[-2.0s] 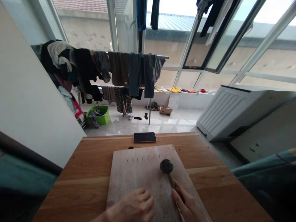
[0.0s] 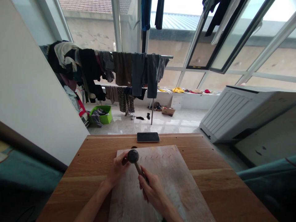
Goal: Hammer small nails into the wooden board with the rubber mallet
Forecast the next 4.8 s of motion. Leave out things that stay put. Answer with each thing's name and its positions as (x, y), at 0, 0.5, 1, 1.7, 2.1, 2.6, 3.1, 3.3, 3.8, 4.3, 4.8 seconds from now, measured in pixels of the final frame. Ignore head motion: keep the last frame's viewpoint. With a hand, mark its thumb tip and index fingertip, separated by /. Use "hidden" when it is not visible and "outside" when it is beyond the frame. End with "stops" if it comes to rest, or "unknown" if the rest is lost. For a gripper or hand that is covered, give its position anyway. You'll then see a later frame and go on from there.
black rubber mallet: (139, 168) (165, 176) (215, 180) (215, 180) (215, 180) (215, 180) (167, 185) (173, 185) (176, 188) stops
pale wooden board: (154, 185) (154, 185) (154, 185) (197, 180) (202, 181) (162, 181) (154, 182) stops
left hand: (130, 160)/(132, 154) (130, 161)/(131, 152) (118, 175)/(118, 167) (166, 205)/(173, 189) (182, 207)/(186, 193) (131, 200)/(135, 195) (131, 196)/(136, 179) (131, 194)/(135, 180) (136, 156)/(134, 147) (138, 153)/(139, 157) (142, 154)/(143, 158)
right hand: (139, 176)/(136, 170) (165, 180)/(160, 175) (189, 202)/(185, 195) (254, 210)/(247, 202) (262, 206)/(261, 201) (220, 207)/(216, 197) (164, 197)/(154, 192) (174, 201)/(162, 197) (170, 152)/(164, 147) (164, 152)/(158, 153) (158, 152)/(155, 154)

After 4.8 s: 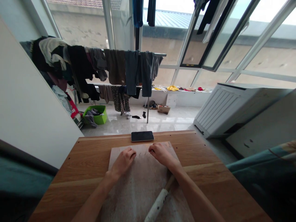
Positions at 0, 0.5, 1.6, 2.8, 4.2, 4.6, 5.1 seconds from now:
black rubber mallet: (168, 186) (168, 186) (168, 186) (168, 186) (175, 186) (177, 181) (178, 181)
pale wooden board: (147, 182) (147, 182) (149, 186) (108, 190) (143, 182) stops
small metal nail: hidden hidden hidden hidden (156, 167) (160, 158) (159, 152)
left hand: (135, 154)/(137, 158) (140, 153)/(141, 157) (111, 196)/(113, 185) unknown
right hand: (152, 151)/(149, 153) (145, 152)/(143, 153) (193, 184)/(189, 178) (155, 191)/(149, 187) (171, 200)/(170, 200) (176, 194)/(171, 189) (175, 193)/(171, 190)

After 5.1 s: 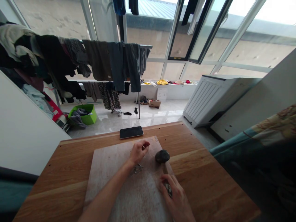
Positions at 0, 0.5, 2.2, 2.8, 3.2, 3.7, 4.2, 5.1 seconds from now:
black rubber mallet: (166, 171) (166, 171) hidden (162, 164) (162, 164) (161, 163) (155, 159) (159, 168)
left hand: (148, 146)/(150, 146) (147, 148)/(149, 144) (148, 149)/(150, 143) (138, 161)/(139, 162) (140, 149)/(140, 152) (141, 149)/(145, 147) (142, 150)/(144, 144) (134, 166)/(135, 164)
right hand: (163, 183)/(160, 180) (164, 182)/(164, 168) unknown

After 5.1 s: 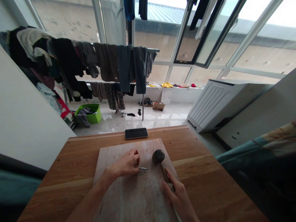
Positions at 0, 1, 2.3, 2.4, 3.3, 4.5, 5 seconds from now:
black rubber mallet: (163, 171) (164, 171) (164, 171) (164, 171) (151, 162) (162, 173) (152, 167)
left hand: (139, 167)/(139, 166) (138, 174)/(139, 173) (141, 152)/(143, 151) (141, 152)/(143, 151) (139, 153)/(142, 153) (136, 151)/(137, 150) (135, 153)/(137, 149)
right hand: (163, 181)/(163, 168) (164, 182)/(164, 169) (164, 181)/(163, 169) (164, 182)/(164, 169) (148, 169)/(149, 158) (162, 185)/(163, 172) (150, 176)/(151, 164)

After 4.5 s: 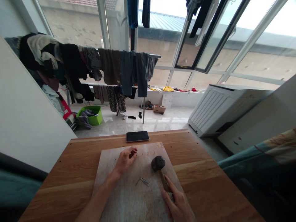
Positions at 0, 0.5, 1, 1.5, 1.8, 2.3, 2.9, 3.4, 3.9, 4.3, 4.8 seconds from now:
black rubber mallet: (163, 178) (152, 171) (146, 165) (148, 168) (154, 176) (154, 175) (154, 176) (140, 167) (145, 173) (166, 177) (166, 177)
left hand: (136, 154)/(137, 153) (136, 156)/(138, 152) (135, 156)/(138, 152) (135, 159)/(136, 153) (137, 183)/(144, 177) (131, 163)/(134, 162) (130, 157)/(131, 157) (129, 157)/(133, 151) (131, 158)/(132, 151) (150, 189)/(156, 182) (143, 185)/(146, 186)
right hand: (163, 190)/(164, 176) (151, 179)/(152, 168) (143, 172)/(146, 161) (148, 178)/(148, 166) (155, 187)/(154, 174) (155, 186)/(154, 174) (155, 186)/(154, 174) (138, 176)/(139, 163) (144, 183)/(145, 170) (166, 190)/(166, 177) (166, 189)/(166, 176)

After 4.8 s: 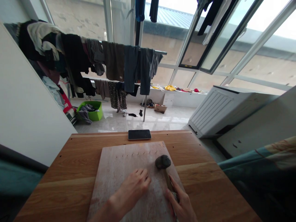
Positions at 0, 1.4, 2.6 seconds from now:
black rubber mallet: (167, 176) (167, 177) (141, 168)
left hand: (145, 184)/(147, 185) (125, 157)/(129, 159) (127, 156)/(130, 150)
right hand: (168, 188)/(167, 176) (167, 188)/(168, 176) (139, 177)/(139, 163)

